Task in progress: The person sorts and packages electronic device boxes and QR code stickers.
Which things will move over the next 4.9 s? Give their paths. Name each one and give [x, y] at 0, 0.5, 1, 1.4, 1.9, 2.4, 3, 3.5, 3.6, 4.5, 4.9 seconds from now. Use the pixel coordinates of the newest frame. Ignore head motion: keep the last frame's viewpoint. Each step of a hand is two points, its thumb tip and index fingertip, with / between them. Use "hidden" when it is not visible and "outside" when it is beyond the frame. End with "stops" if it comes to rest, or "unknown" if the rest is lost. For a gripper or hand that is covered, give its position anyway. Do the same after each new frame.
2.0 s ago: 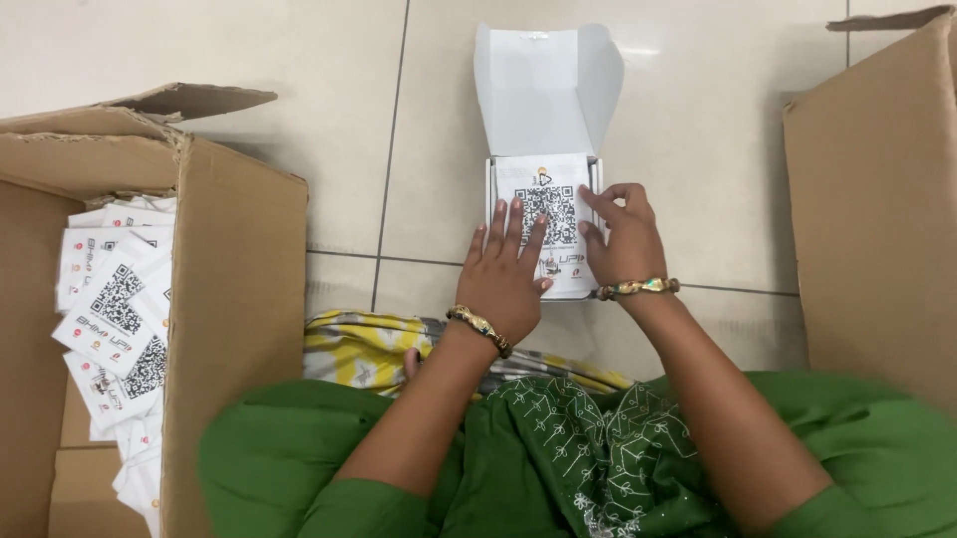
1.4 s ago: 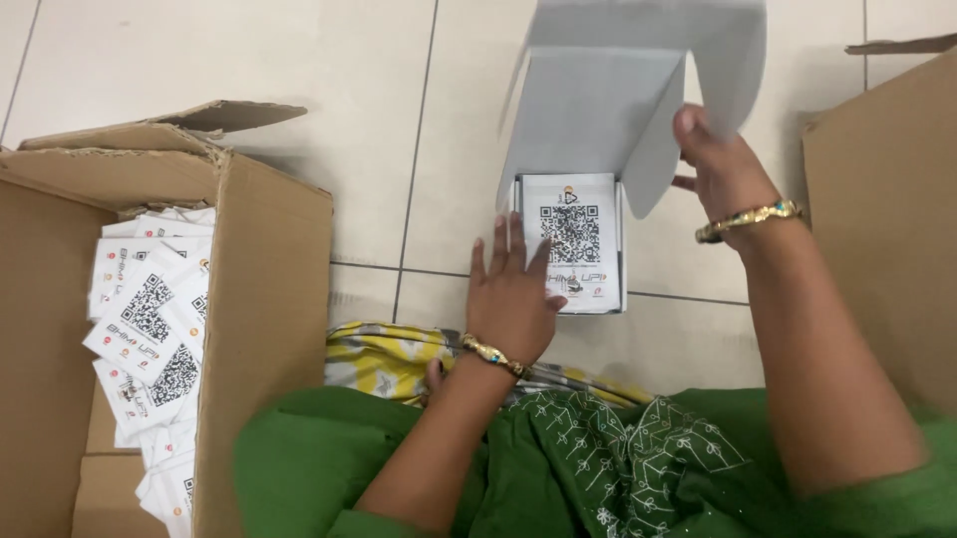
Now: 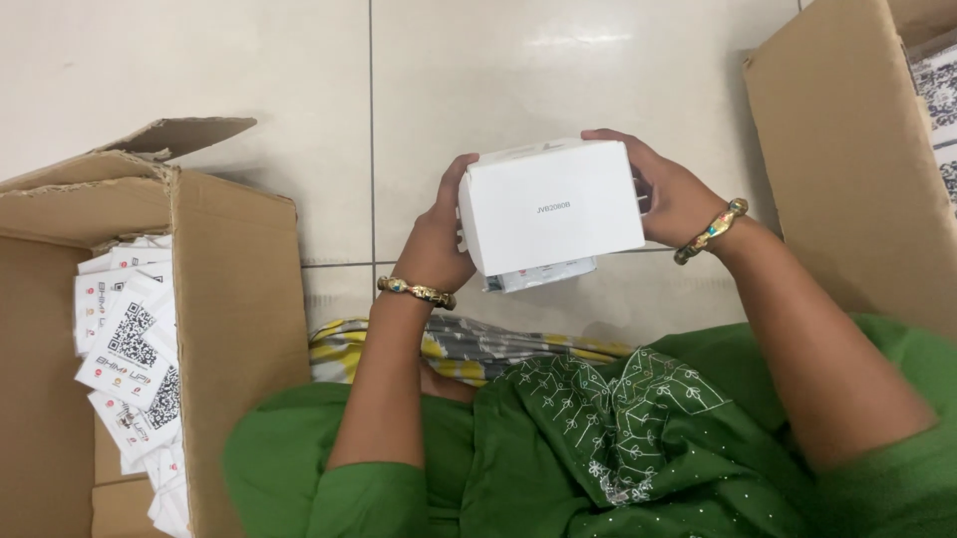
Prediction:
white JioVoiceBox product box: [544, 218] [528, 222] [536, 224] [541, 221] [538, 214] [531, 198] [621, 124] hidden hidden hidden hidden
left hand: [487, 245]/[470, 156] [489, 259]/[469, 237] [526, 287]/[505, 280] [533, 291]/[516, 286] [531, 303]/[478, 252] [498, 268]/[522, 197] [571, 247]/[598, 196] [409, 406]/[381, 358] outside outside [262, 513]/[162, 507]
right hand: [603, 228]/[588, 135] [597, 250]/[607, 206] [583, 294]/[580, 276] [584, 297]/[593, 259] [575, 315]/[598, 227] [565, 243]/[541, 204] [643, 224]/[621, 181] [627, 265]/[619, 222] [569, 312]/[557, 263] [227, 505]/[222, 467] [233, 490]/[232, 466]

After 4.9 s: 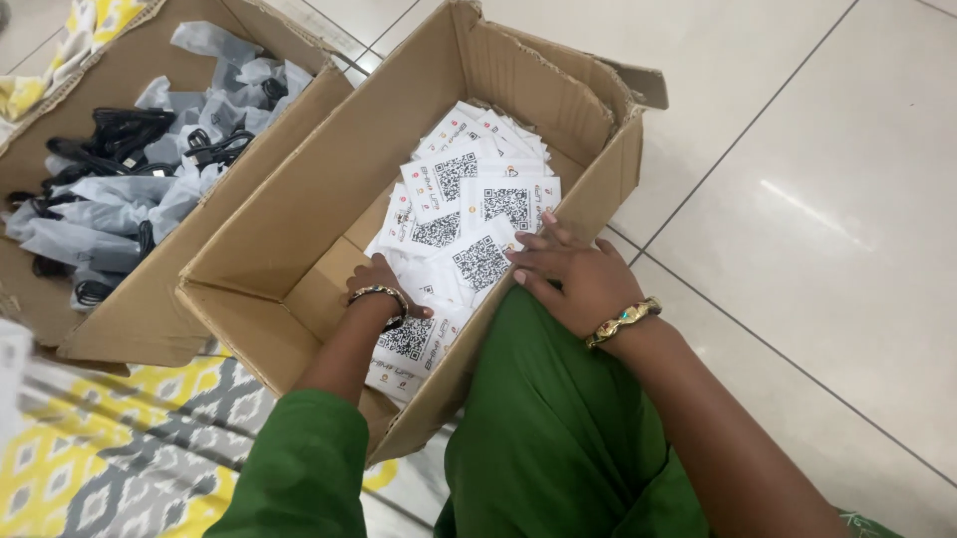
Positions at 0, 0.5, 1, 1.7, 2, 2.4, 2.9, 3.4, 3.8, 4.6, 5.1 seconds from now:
white JioVoiceBox product box: hidden [257, 444] [297, 463] [399, 512] [805, 328] [791, 346] [834, 345] [808, 349] [809, 337] [863, 315] [855, 309]
left hand: [434, 317]/[374, 259] [218, 457]/[143, 473] [277, 500]/[288, 496] [325, 492]/[418, 364] [744, 163]/[710, 150] [726, 326]/[721, 257] [754, 374]/[745, 260] [744, 359]/[757, 268] [750, 374]/[773, 271] [924, 429]/[909, 395] outside
right hand: [523, 282]/[515, 267] [492, 298]/[483, 271] outside/[357, 442] outside/[563, 359] [869, 435]/[793, 363] [809, 422]/[815, 436] outside [836, 333]/[856, 301] [800, 376]/[803, 349] outside outside

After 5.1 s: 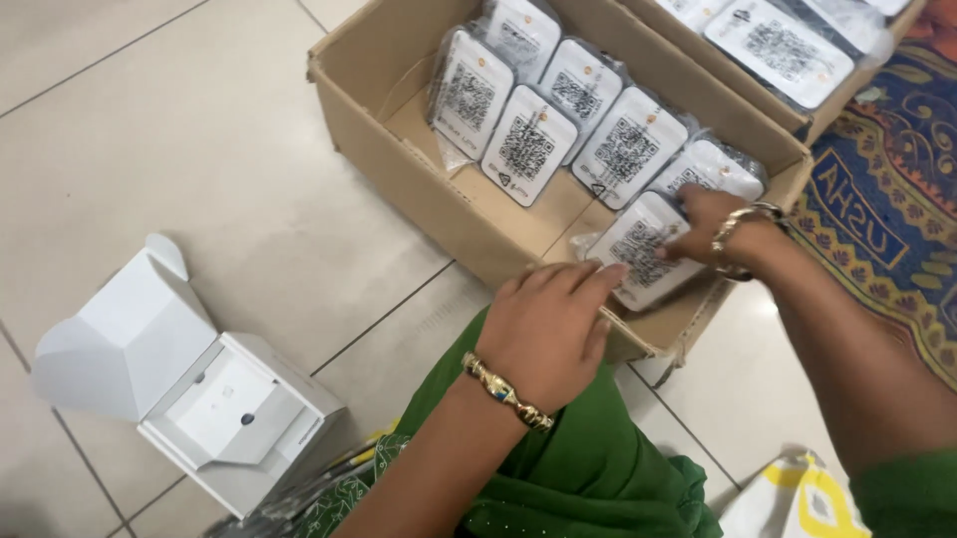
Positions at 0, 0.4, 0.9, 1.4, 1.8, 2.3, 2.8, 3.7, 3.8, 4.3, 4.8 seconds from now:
white JioVoiceBox product box: [236, 415] [236, 415] [236, 415] [236, 415] [221, 407] [233, 404] [250, 405] [293, 389] stops
plastic-wrapped QR speaker device: [640, 250] [687, 331] [273, 430] [273, 395] [245, 400] [251, 395] [265, 397] [324, 376] stops
white QR code sticker card: hidden hidden hidden hidden hidden hidden hidden outside outside outside [197, 398]
left hand: [600, 319]/[618, 259] [657, 335]/[642, 166] [205, 405]/[226, 395] [278, 416]/[192, 393] [263, 420]/[178, 404] [287, 469]/[171, 409] [290, 471]/[193, 391] outside outside outside [210, 467]/[126, 450]
right hand: [665, 259]/[688, 206] [704, 286]/[698, 108] [256, 378]/[279, 356] [258, 356]/[296, 313] [282, 390]/[263, 323] [316, 443]/[274, 332] [329, 440]/[268, 359] outside outside outside [246, 396]/[240, 352]

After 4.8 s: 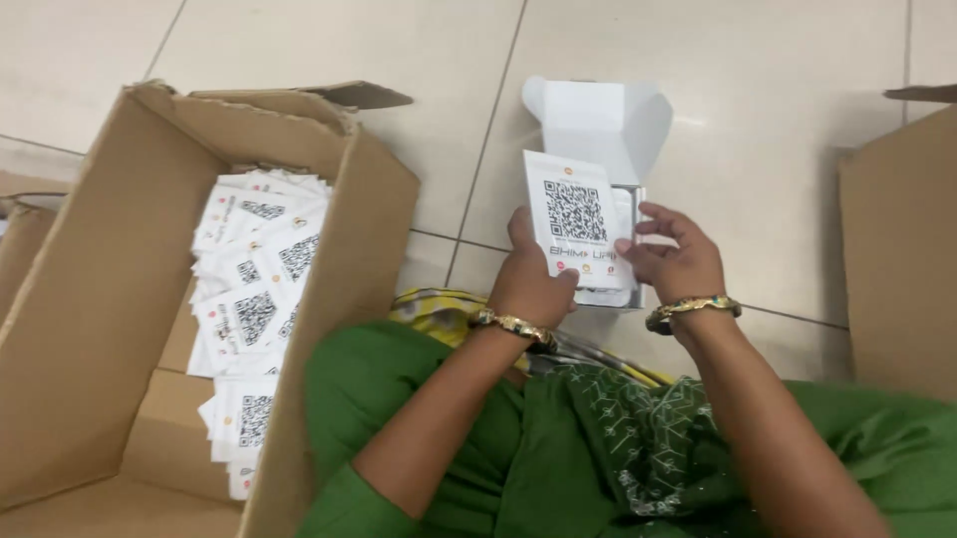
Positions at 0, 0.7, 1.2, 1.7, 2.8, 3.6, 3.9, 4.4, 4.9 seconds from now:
white JioVoiceBox product box: [606, 239] [606, 239] [586, 259] [582, 249] [581, 254] [582, 251] [580, 250] [578, 243] [581, 226]
white QR code sticker card: [573, 218] [591, 255] [587, 260] [582, 255] hidden hidden hidden hidden hidden
left hand: [564, 275]/[514, 214] [588, 312]/[580, 250] [590, 319]/[575, 258] [553, 291]/[522, 283] [503, 265]/[553, 217] [570, 324]/[558, 295] [567, 327]/[554, 290] [543, 320]/[540, 226] [539, 269]/[571, 211]
right hand: [619, 247]/[633, 211] [627, 269]/[631, 250] [711, 97]/[653, 125] [665, 209]/[658, 182] [668, 284]/[626, 251] [612, 328]/[629, 276] [609, 327]/[631, 270] [612, 325]/[606, 228] [608, 265]/[582, 217]

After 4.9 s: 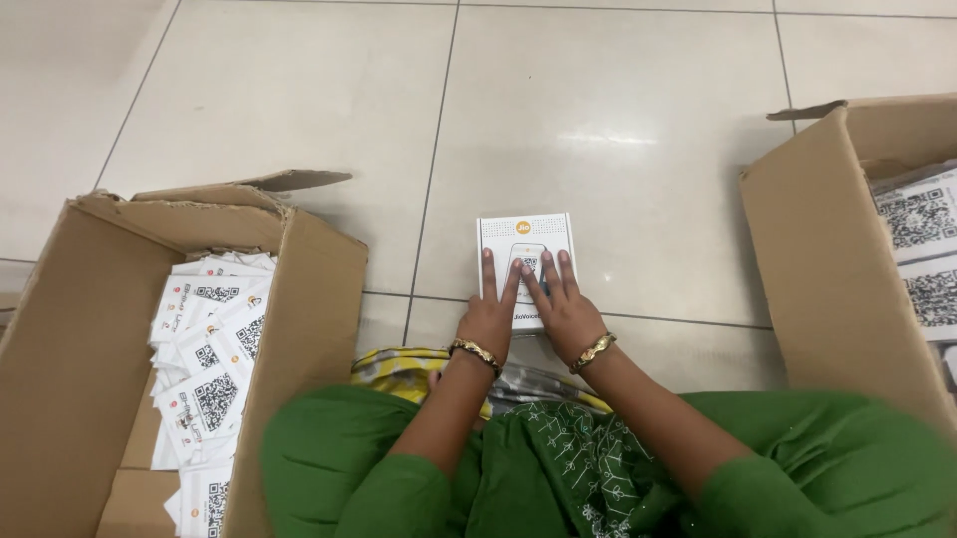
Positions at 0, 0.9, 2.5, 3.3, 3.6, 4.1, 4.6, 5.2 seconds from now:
white JioVoiceBox product box: [528, 272] [529, 277] [598, 326] hidden hidden hidden hidden hidden
right hand: [558, 306]/[526, 264] [559, 328]/[528, 274] [613, 370]/[606, 356] [590, 370]/[578, 321] [597, 401]/[584, 360] [613, 384]/[608, 355] outside outside

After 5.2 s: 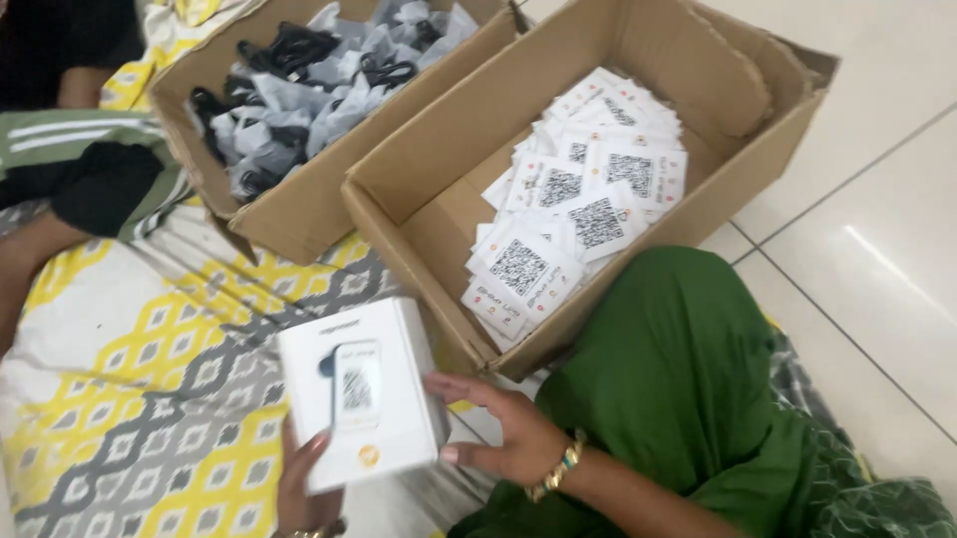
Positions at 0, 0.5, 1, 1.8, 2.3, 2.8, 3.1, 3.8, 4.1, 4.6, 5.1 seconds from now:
white JioVoiceBox product box: [360, 392] [943, 351] outside outside [933, 310] [910, 304] [941, 314] outside outside outside outside
plastic-wrapped QR speaker device: outside outside outside outside outside outside outside outside outside [945, 335] [940, 340]
left hand: [327, 432]/[312, 393] [901, 296]/[922, 191] [866, 368]/[862, 312] [853, 391]/[891, 349] [841, 391]/[872, 362] [831, 396]/[856, 355] [876, 409]/[895, 356] outside outside [951, 327]/[942, 247] [908, 385]/[908, 262]
right hand: [451, 471]/[444, 367] outside outside outside [894, 351]/[924, 293] [896, 336]/[901, 303] outside outside outside outside outside

